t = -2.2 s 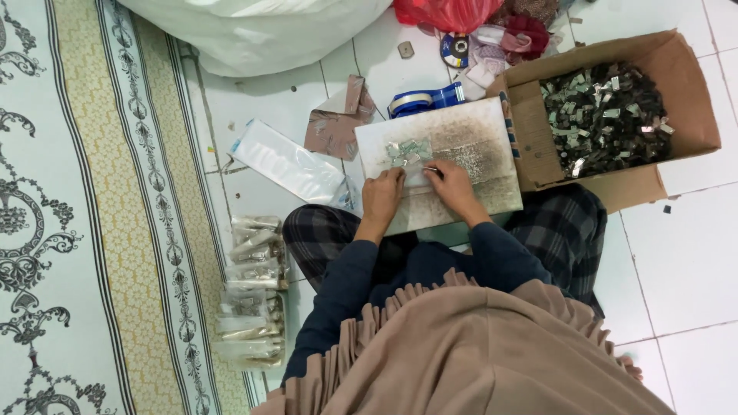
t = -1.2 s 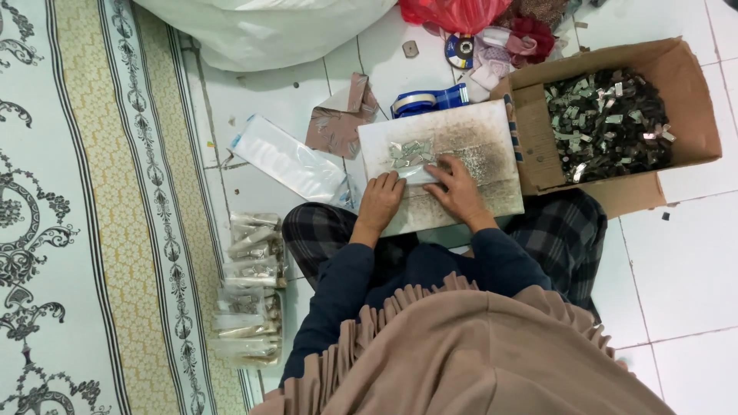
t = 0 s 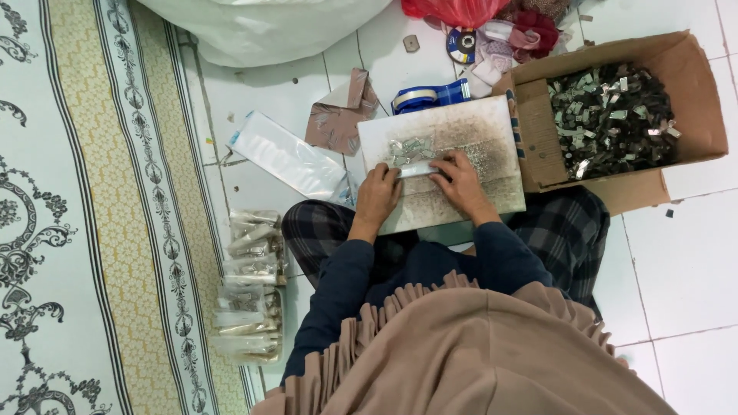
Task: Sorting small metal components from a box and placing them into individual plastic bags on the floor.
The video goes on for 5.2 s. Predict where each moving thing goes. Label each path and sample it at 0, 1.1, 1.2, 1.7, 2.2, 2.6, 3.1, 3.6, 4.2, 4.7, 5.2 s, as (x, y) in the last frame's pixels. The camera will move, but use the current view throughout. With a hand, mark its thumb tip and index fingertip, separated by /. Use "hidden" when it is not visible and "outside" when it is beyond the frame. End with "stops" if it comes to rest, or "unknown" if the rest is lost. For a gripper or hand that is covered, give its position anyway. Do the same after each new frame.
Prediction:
small clear plastic bag of metal parts: (413, 157) (410, 161) (407, 160) (397, 160) (396, 162) (398, 162) (398, 160) (398, 160) (396, 157) stops
left hand: (399, 181)/(398, 172) (419, 185)/(418, 166) (414, 185)/(414, 167) (403, 188)/(405, 169) (402, 189)/(404, 170) (403, 190)/(405, 170) (403, 190)/(406, 169) (403, 189)/(405, 167) (403, 184)/(404, 164) (403, 182)/(399, 174) (403, 181)/(400, 170)
right hand: (428, 176)/(430, 164) (427, 160)/(434, 157) (436, 146)/(439, 142) (451, 101)/(449, 97) (443, 100)/(443, 96) (465, 90)/(461, 90) (468, 90)/(463, 79) (472, 89)/(468, 78) (416, 146)/(399, 130) (410, 159)/(383, 143) (410, 158)/(385, 123)

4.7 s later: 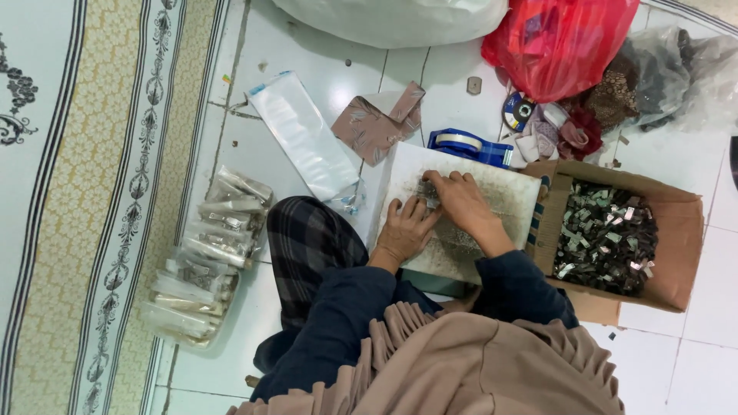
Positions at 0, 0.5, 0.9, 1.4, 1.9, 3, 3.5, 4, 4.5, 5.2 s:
small clear plastic bag of metal parts: (429, 195) (430, 194) (439, 199) (444, 228) (373, 247) (233, 263) (238, 248) stops
pinkish-brown patterned cloth: (377, 124) (377, 124) (377, 124) (377, 124) (377, 124) (377, 124) (377, 124) (387, 141) (359, 182) (398, 260)
left hand: (432, 222)/(433, 215) (431, 222)/(436, 211) (430, 221)/(438, 203) (434, 220)/(440, 204) (377, 230)/(365, 213) (268, 264)/(255, 246) (350, 216)/(356, 199) (351, 204)/(357, 193) (335, 185)/(337, 177) (409, 253)/(393, 231)
right hand: (445, 203)/(428, 175) (442, 200)/(441, 158) (450, 196)/(465, 177) (463, 209)/(466, 207) (398, 234)/(396, 221) (294, 239)/(274, 235) (362, 196)/(347, 186) (382, 155)/(385, 155) (379, 188)/(367, 173) (413, 255)/(410, 232)

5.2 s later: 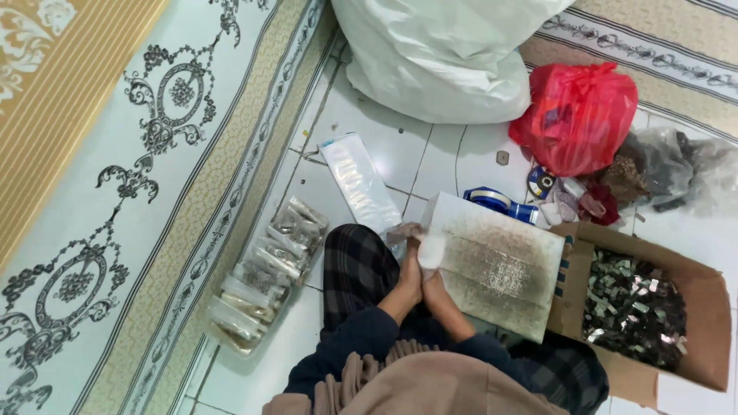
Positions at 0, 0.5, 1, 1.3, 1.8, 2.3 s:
pinkish-brown patterned cloth: (417, 243) (429, 245) (423, 250) (414, 229) (432, 239) (409, 219)
left hand: (427, 235)/(414, 226) (436, 242)/(423, 232) (423, 234)/(421, 230) (427, 230)/(426, 215) (422, 219)/(427, 221) (397, 204)/(400, 194)
right hand: (430, 246)/(429, 232) (444, 237)/(430, 235) (459, 269)/(437, 250) (475, 245)/(458, 229) (424, 241)/(433, 229) (439, 268)/(433, 249)

